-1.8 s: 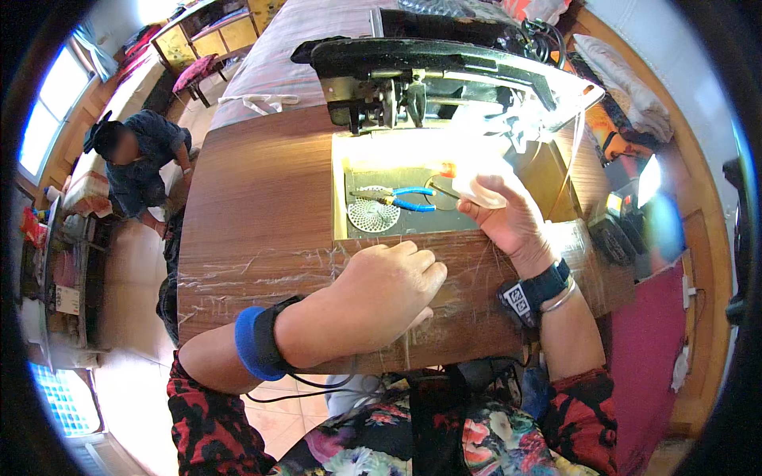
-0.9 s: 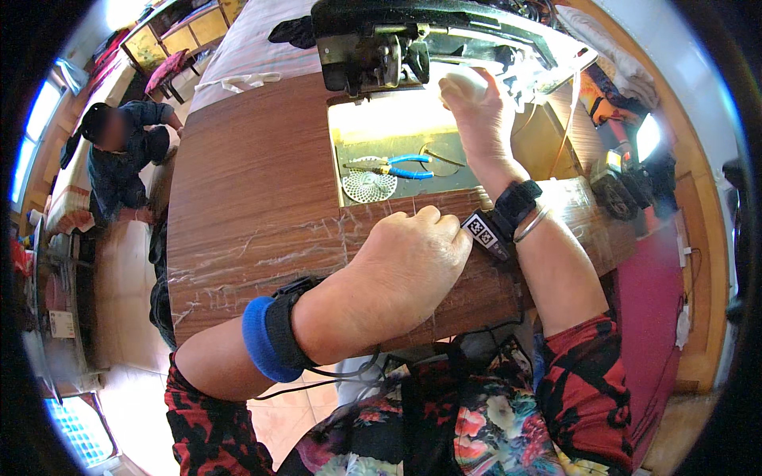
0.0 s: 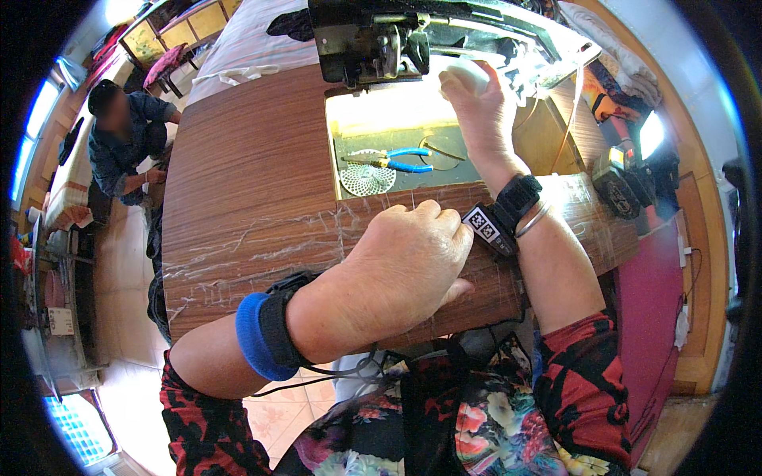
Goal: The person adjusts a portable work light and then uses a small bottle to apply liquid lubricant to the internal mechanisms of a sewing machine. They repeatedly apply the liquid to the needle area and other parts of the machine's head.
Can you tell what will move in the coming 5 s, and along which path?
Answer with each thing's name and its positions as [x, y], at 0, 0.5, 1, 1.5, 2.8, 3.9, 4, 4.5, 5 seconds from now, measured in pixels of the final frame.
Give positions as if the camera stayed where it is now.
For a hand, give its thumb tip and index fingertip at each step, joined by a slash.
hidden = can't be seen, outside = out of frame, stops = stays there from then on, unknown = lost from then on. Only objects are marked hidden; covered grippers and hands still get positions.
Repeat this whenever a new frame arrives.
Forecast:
small translucent oil bottle with orange cap: [464, 75] [465, 74] [467, 75] [514, 102] [600, 300] [622, 310] [623, 310] [612, 288] [485, 108]
black portable work light: [637, 167] [637, 167] [637, 167] [637, 167] [637, 167] [623, 167] [623, 166] [308, 168] [261, 138]
left hand: [459, 288]/[445, 249] [459, 287]/[447, 248] [456, 287]/[447, 248] [457, 285]/[448, 246] [607, 209]/[592, 166] [637, 170]/[624, 165] [637, 173]/[626, 166] [332, 188]/[327, 126] [261, 165]/[277, 114]
right hand: [438, 74]/[456, 63] [438, 75]/[451, 64] [439, 75]/[455, 65] [497, 103]/[497, 97] [599, 306]/[607, 289] [625, 316]/[625, 299] [627, 316]/[625, 298] [616, 294]/[618, 267] [485, 120]/[498, 98]

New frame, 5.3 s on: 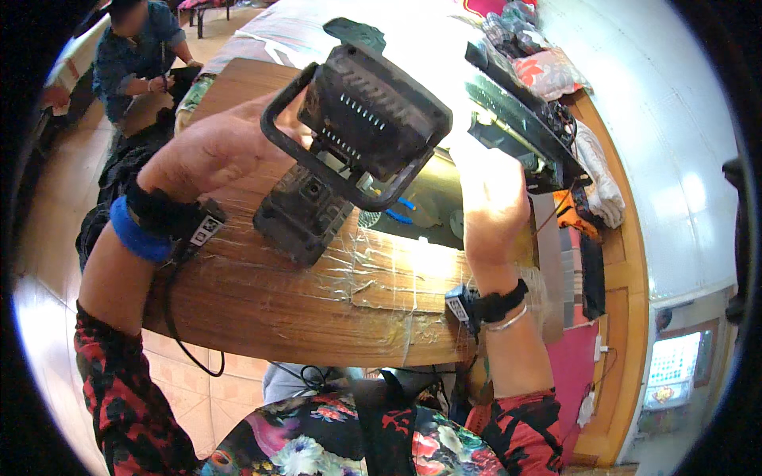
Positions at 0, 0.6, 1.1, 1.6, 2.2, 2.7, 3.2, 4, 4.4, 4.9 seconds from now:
small translucent oil bottle with orange cap: [474, 161] [454, 140] hidden hidden hidden [448, 137] [450, 129] [505, 158] [495, 140] [496, 134]
left hand: [312, 154]/[340, 114] [291, 106]/[313, 127] [321, 107]/[331, 151] [308, 111]/[325, 147] [313, 122]/[330, 141] [295, 114]/[316, 124] [293, 116]/[306, 126] [305, 118]/[325, 138] [306, 117]/[321, 141] [299, 118]/[318, 132]
right hand: [471, 164]/[485, 156] [441, 135]/[451, 126] [448, 118]/[455, 114] [428, 120]/[457, 109] [439, 131]/[453, 121] [440, 148]/[452, 145] [435, 143]/[443, 143] [507, 173]/[522, 162] [493, 149]/[509, 143] [492, 144]/[507, 140]

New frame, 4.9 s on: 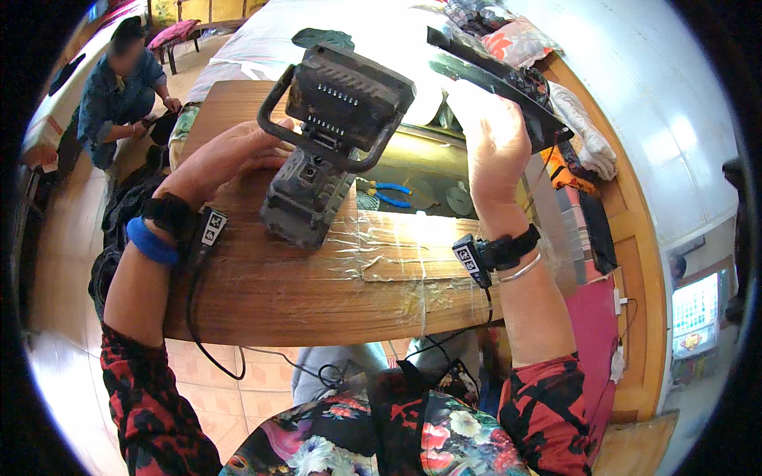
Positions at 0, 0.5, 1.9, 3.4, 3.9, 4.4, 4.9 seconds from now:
small translucent oil bottle with orange cap: [467, 102] [488, 173] [483, 260] [531, 258] [524, 252] [533, 253] [584, 159]
black portable work light: [333, 143] [333, 143] [399, 158] [359, 135] [434, 123] stops
left hand: [285, 120]/[305, 132] [283, 120]/[306, 133] [288, 248]/[259, 183] [217, 219]/[203, 147] [237, 289]/[230, 263] [398, 287]/[400, 267] [390, 281]/[393, 266]
right hand: [465, 112]/[479, 106] [494, 178]/[483, 165] [493, 263]/[473, 243] [542, 260]/[522, 240] [536, 259]/[516, 233] [545, 258]/[523, 234] [588, 160]/[580, 151]

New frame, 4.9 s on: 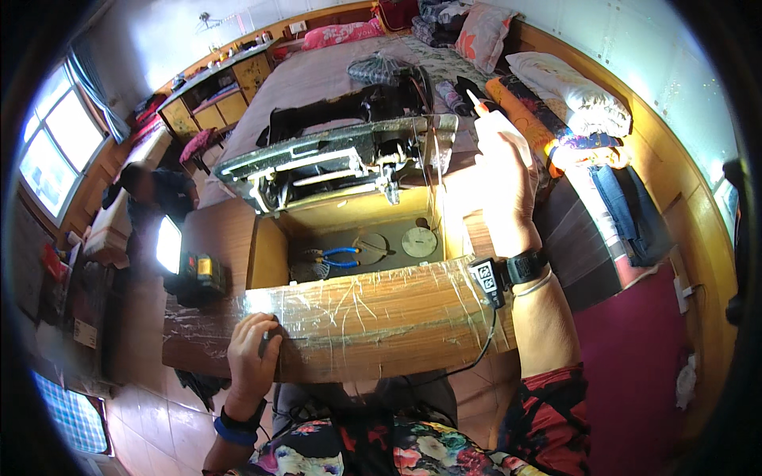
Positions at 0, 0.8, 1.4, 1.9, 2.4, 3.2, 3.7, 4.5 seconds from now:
small translucent oil bottle with orange cap: [500, 134] [493, 148] [499, 157] [503, 158] [516, 148] [506, 224] [592, 327] [563, 344]
black sewing machine head: [339, 149] [339, 149] [355, 140] [366, 144] [370, 160] [379, 158] [372, 136] [372, 147]
left hand: [276, 339]/[272, 327] [274, 146]/[284, 126] [339, 103]/[337, 81] [335, 127]/[333, 108] [330, 119]/[328, 102] [334, 118]/[348, 93] [313, 108]/[323, 84] [320, 111]/[322, 86]
right hand: [502, 133]/[495, 126] [493, 153]/[484, 143] [496, 162]/[502, 153] [499, 159]/[509, 152] [517, 147]/[529, 134] [522, 243]/[511, 226] [598, 331]/[606, 314] [582, 335]/[593, 320]

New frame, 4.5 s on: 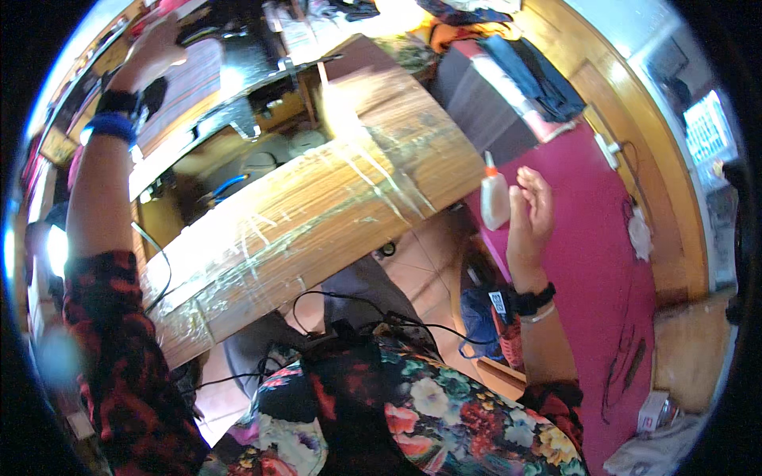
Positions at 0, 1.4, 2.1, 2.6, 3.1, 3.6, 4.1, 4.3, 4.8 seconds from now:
black sewing machine head: [232, 65] [242, 79] [239, 95] [232, 98] [214, 113] stops
left hand: [174, 51]/[173, 27] [181, 83]/[171, 50] [190, 96]/[181, 59] [199, 97]/[191, 54] [70, 346]/[51, 276] [136, 377]/[135, 369] [141, 338]/[137, 339] [142, 340]/[139, 342] [103, 343]/[105, 342]
right hand: [513, 187]/[520, 170] [375, 270]/[365, 265] [403, 336]/[395, 336] [399, 291]/[383, 276] [425, 264]/[427, 249] [399, 264]/[396, 250] [295, 307]/[293, 298] [209, 269]/[213, 260] [173, 268]/[173, 265]

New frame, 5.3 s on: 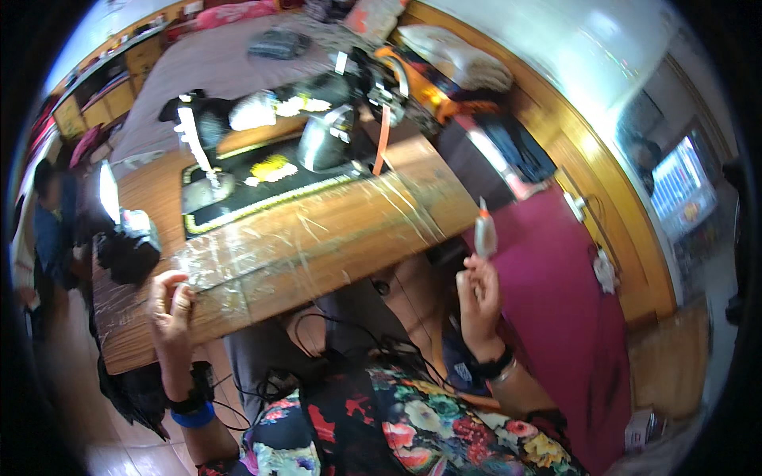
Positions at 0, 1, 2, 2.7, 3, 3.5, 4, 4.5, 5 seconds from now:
small translucent oil bottle with orange cap: [485, 234] [493, 233] [402, 223] [453, 175] [468, 178] [467, 198] [467, 187] [469, 185] [452, 226]
left hand: [182, 288]/[185, 280] [186, 285]/[188, 283] [204, 285]/[199, 279] [189, 297]/[184, 285] [172, 288]/[163, 284] [160, 287]/[153, 286] [147, 285]/[144, 284] [147, 284]/[142, 280] [172, 285]/[154, 267]
right hand: [461, 275]/[467, 263] [490, 239]/[494, 232] [406, 237]/[389, 211] [461, 175]/[445, 167] [477, 178]/[461, 169] [478, 197]/[460, 184] [480, 187]/[456, 177] [484, 186]/[455, 172] [467, 220]/[443, 213]

